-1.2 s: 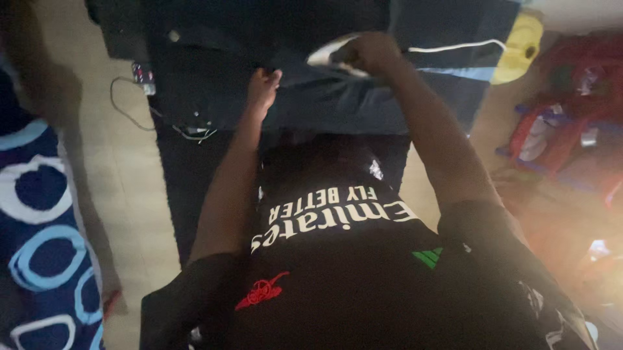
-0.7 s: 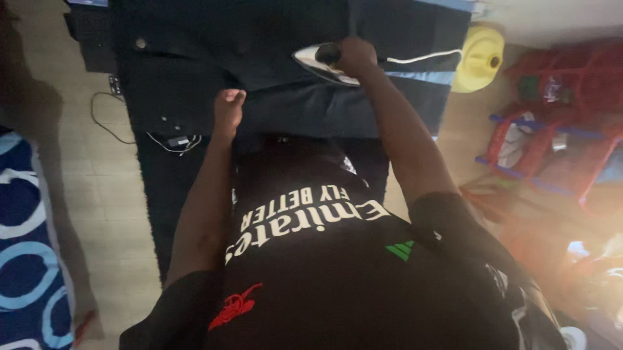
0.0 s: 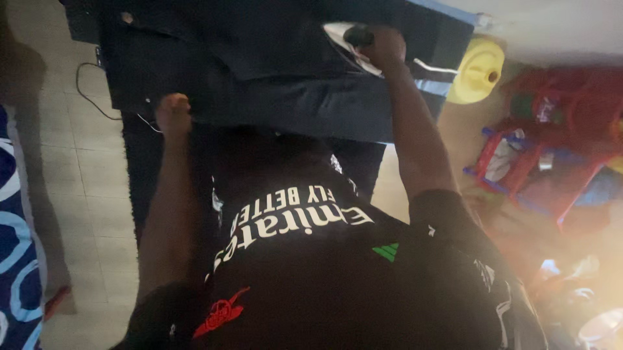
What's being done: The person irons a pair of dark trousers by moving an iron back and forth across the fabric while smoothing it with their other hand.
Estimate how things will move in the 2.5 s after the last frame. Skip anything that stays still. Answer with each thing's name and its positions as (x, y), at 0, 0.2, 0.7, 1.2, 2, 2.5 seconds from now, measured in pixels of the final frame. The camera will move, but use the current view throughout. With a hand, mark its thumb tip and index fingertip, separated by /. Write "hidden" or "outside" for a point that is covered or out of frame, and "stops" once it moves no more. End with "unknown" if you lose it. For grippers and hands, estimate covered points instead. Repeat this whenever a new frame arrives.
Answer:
white and black clothes iron: (358, 46) (365, 40) (331, 57) (320, 53) hidden hidden
left hand: (182, 97)/(182, 100) (159, 83)/(158, 85) (119, 28)/(96, 28) (116, 9)/(91, 1) (190, 41)/(172, 15) (196, 66)/(171, 40)
right hand: (359, 51)/(367, 34) (367, 42)/(376, 27) (331, 61)/(336, 51) (320, 65)/(330, 45) unknown

